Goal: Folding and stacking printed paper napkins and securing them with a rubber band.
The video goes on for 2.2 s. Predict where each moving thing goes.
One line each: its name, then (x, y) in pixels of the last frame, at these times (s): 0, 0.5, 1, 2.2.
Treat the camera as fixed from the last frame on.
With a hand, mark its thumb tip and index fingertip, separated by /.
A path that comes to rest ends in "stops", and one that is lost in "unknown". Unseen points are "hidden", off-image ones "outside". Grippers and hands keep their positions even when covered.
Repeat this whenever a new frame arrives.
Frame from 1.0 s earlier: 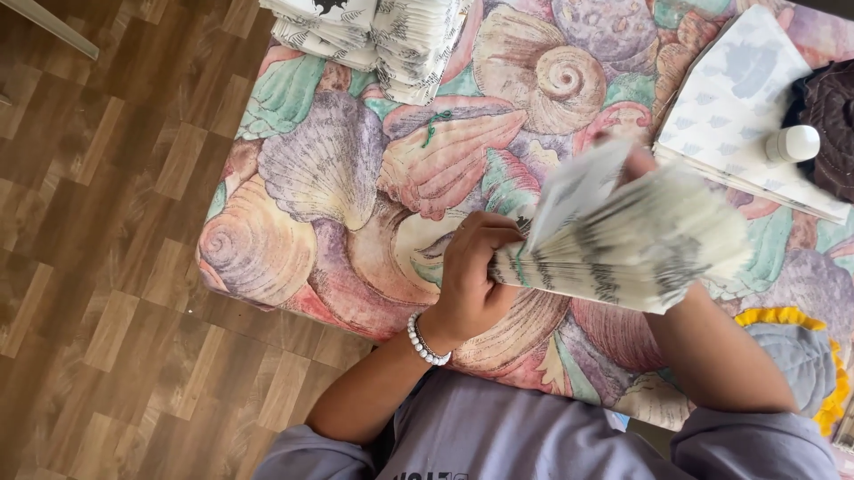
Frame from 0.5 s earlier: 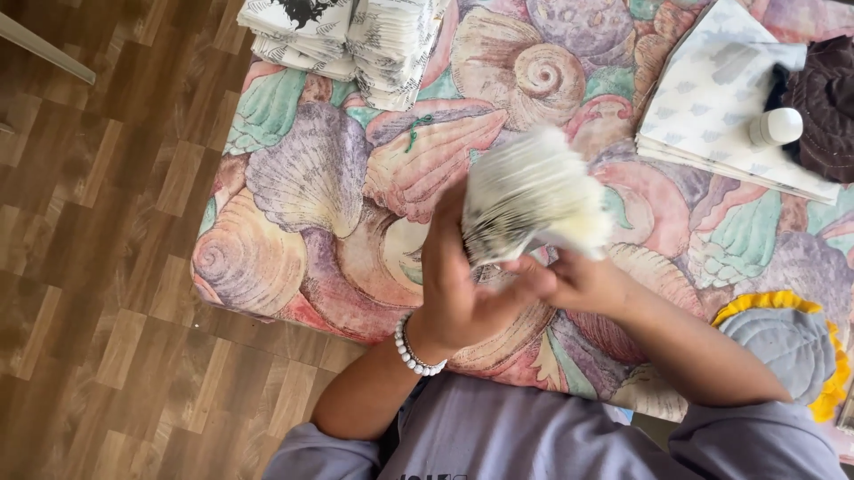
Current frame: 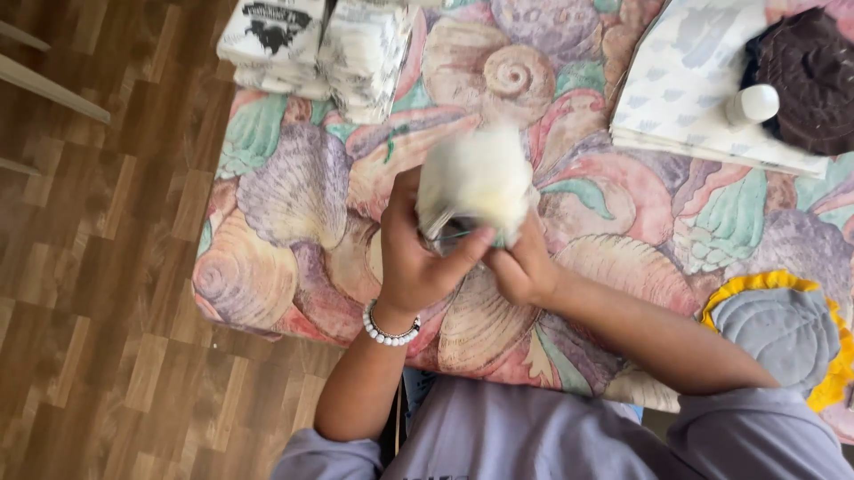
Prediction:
stack of printed paper napkins: (475, 187) (497, 136) (481, 116) (520, 132)
left hand: (478, 240)/(445, 181) (480, 212)/(469, 179) (477, 204)/(465, 165) (533, 180)/(504, 101)
right hand: (501, 234)/(504, 240) (495, 207)/(494, 230) (505, 201)/(495, 191) (543, 190)/(540, 136)

